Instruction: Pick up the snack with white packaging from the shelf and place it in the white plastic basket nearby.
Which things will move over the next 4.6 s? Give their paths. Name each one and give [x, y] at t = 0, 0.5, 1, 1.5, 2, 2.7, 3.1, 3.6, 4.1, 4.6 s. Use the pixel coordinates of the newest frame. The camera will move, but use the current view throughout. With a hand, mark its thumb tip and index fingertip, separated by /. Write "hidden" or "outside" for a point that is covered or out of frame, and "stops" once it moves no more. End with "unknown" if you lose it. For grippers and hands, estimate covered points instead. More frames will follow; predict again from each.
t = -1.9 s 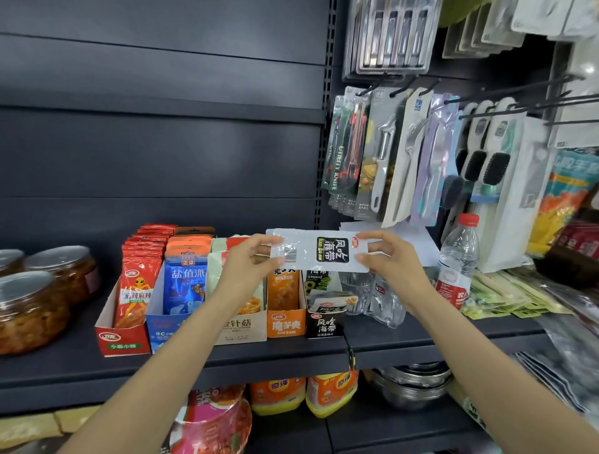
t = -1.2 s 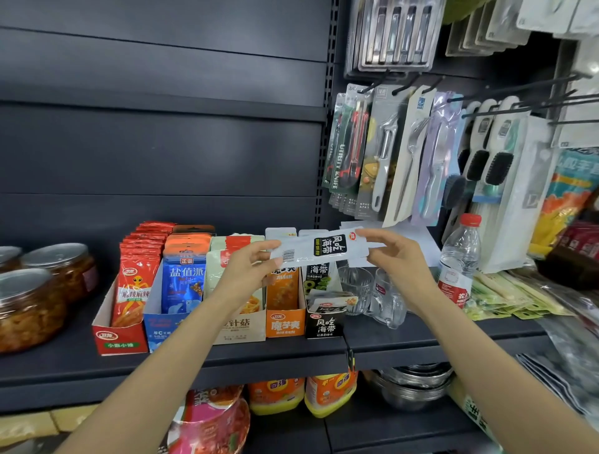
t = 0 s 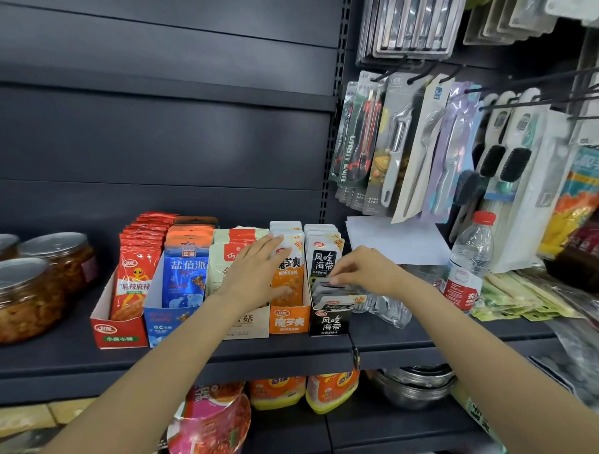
white seaweed snack packet: [323, 268] [323, 268] [320, 261] [328, 247] [345, 231] [331, 245] [332, 246] [336, 237] [340, 268] [334, 292]
left hand: [294, 282]/[292, 239] [287, 262]/[288, 224] [287, 258]/[289, 222] [291, 256]/[294, 224] [296, 244]/[295, 256] [283, 250]/[283, 223] [282, 253]/[281, 214] [282, 230]/[292, 236] [294, 275]/[285, 232] [292, 274]/[284, 229]
right hand: [329, 280]/[326, 280] [334, 237]/[330, 229] [333, 235]/[330, 237] [348, 220]/[346, 222] [381, 212]/[381, 216] [367, 242]/[365, 230] [368, 244]/[368, 220] [374, 222]/[372, 225] [344, 235]/[340, 234] [328, 270]/[331, 279]

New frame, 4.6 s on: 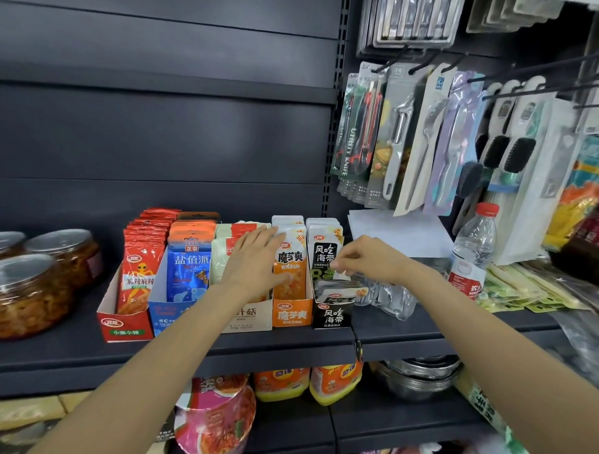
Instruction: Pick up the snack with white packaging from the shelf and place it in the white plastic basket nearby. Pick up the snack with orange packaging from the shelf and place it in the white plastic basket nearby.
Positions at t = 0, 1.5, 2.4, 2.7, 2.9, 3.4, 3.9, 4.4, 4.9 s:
white seaweed snack packet: [324, 260] [312, 247] outside outside outside outside outside outside outside
left hand: [295, 268]/[285, 223] [281, 259]/[276, 238] outside outside outside outside outside outside outside
right hand: [330, 263]/[333, 272] [332, 198]/[331, 201] outside outside outside outside outside outside outside

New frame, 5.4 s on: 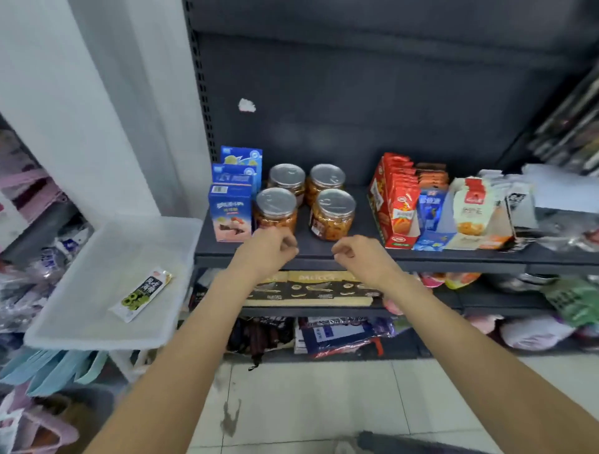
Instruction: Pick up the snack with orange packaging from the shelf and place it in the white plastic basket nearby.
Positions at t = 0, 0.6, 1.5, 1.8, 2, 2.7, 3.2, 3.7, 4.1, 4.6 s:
white seaweed snack packet: [515, 205] [515, 205] [515, 205] [515, 205] [513, 205] [544, 194] [574, 195] [566, 196] [559, 201] [552, 200]
left hand: [297, 249]/[295, 246] [454, 210]/[448, 206] [519, 182]/[515, 176] [517, 193]/[518, 171] [518, 193]/[522, 170] [516, 197]/[521, 177] [541, 194]/[539, 188] [541, 192]/[553, 192] [536, 204]/[545, 181] [528, 199]/[524, 185]
right hand: [336, 253]/[331, 249] [487, 220]/[477, 216] [536, 187]/[526, 180] [524, 190]/[525, 183] [523, 186]/[524, 185] [565, 174]/[560, 176] outside outside/[594, 202] [587, 213]/[598, 194] [598, 205]/[598, 203]

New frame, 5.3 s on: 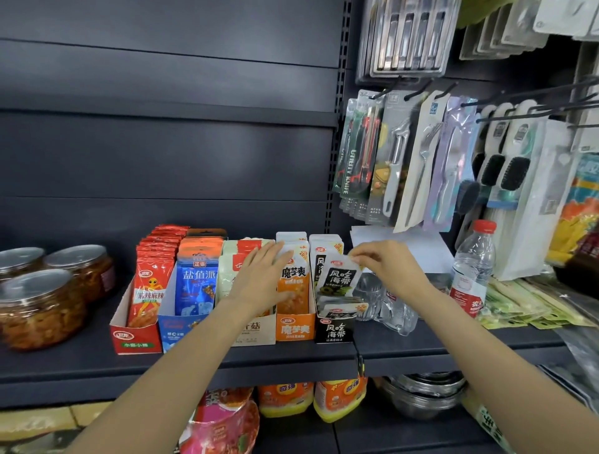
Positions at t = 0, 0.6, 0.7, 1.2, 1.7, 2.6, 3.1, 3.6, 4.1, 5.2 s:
white seaweed snack packet: [337, 282] [335, 295] hidden hidden hidden hidden hidden hidden hidden hidden
white seaweed snack packet: [323, 265] [323, 265] [323, 265] [323, 265] [325, 263] [339, 246] [330, 248] [331, 252] [328, 253] [333, 268]
left hand: [298, 288]/[293, 243] [299, 280]/[293, 240] [298, 276]/[293, 237] [302, 270]/[302, 232] [300, 271]/[301, 233] [297, 246]/[301, 249] [283, 246]/[286, 240] [287, 260]/[282, 221] [288, 261]/[291, 248] [295, 278]/[294, 238]
right hand: [353, 257]/[346, 257] [343, 280]/[341, 285] [343, 266]/[339, 269] [327, 247]/[325, 239] [331, 234]/[326, 235] [371, 227]/[372, 228] [374, 235]/[363, 239] [369, 253]/[370, 228] [368, 242]/[363, 233] [347, 241]/[344, 241]

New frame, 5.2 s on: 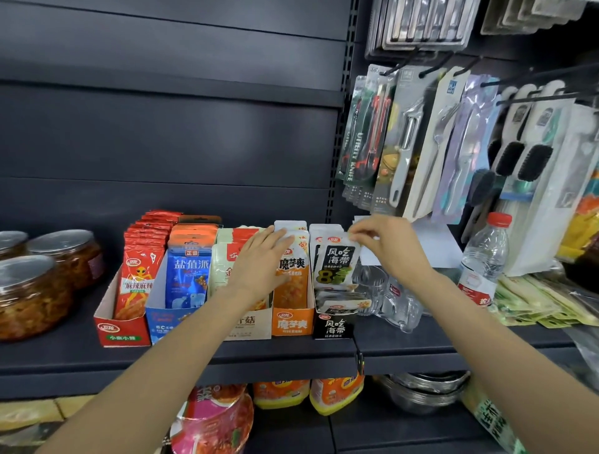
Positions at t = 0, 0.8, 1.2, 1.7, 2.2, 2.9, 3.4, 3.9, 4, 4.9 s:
white seaweed snack packet: [319, 256] [319, 256] [326, 254] [343, 226] [333, 227] [329, 237] [331, 236] [345, 249] [344, 248] [335, 282]
left hand: [293, 270]/[293, 227] [295, 268]/[293, 226] [296, 270]/[292, 228] [302, 248]/[306, 228] [283, 222]/[291, 226] [288, 254]/[279, 210] [286, 241]/[289, 233] [291, 272]/[286, 227] [290, 275]/[287, 229] [291, 276]/[288, 230]
right hand: [350, 232]/[347, 233] [333, 235]/[330, 224] [337, 227]/[334, 230] [377, 203]/[375, 204] [379, 218]/[379, 220] [366, 242]/[366, 211] [372, 237]/[367, 230] [364, 228]/[360, 227] [363, 226]/[359, 221] [335, 278]/[332, 278]

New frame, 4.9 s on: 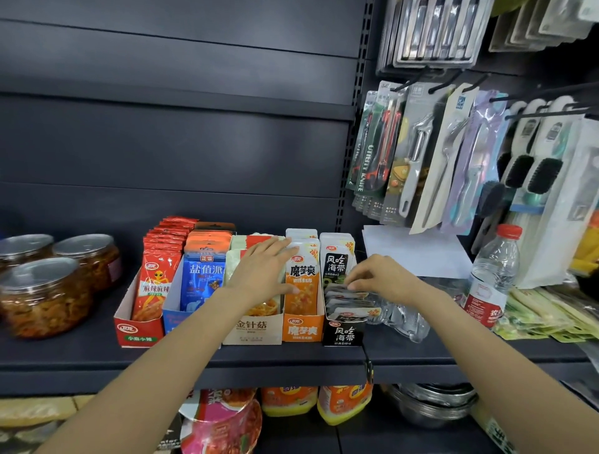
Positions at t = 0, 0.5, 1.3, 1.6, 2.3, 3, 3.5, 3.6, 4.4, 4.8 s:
white seaweed snack packet: [337, 269] [337, 269] [355, 237] [353, 247] [346, 243] [349, 253] [360, 263] [359, 264] [345, 287] [345, 287]
left hand: [302, 283]/[299, 238] [301, 277]/[297, 234] [319, 246]/[317, 233] [308, 242]/[310, 245] [307, 252]/[303, 223] [306, 247]/[307, 240] [304, 282]/[301, 235] [303, 285]/[298, 236] [304, 289]/[298, 236] [304, 281]/[300, 232]
right hand: [345, 286]/[342, 286] [342, 245]/[337, 236] [387, 209]/[388, 211] [393, 229]/[393, 235] [383, 256]/[383, 224] [389, 246]/[388, 248] [387, 240]/[384, 235] [384, 242]/[381, 237] [345, 262]/[339, 258] [344, 245]/[335, 235]

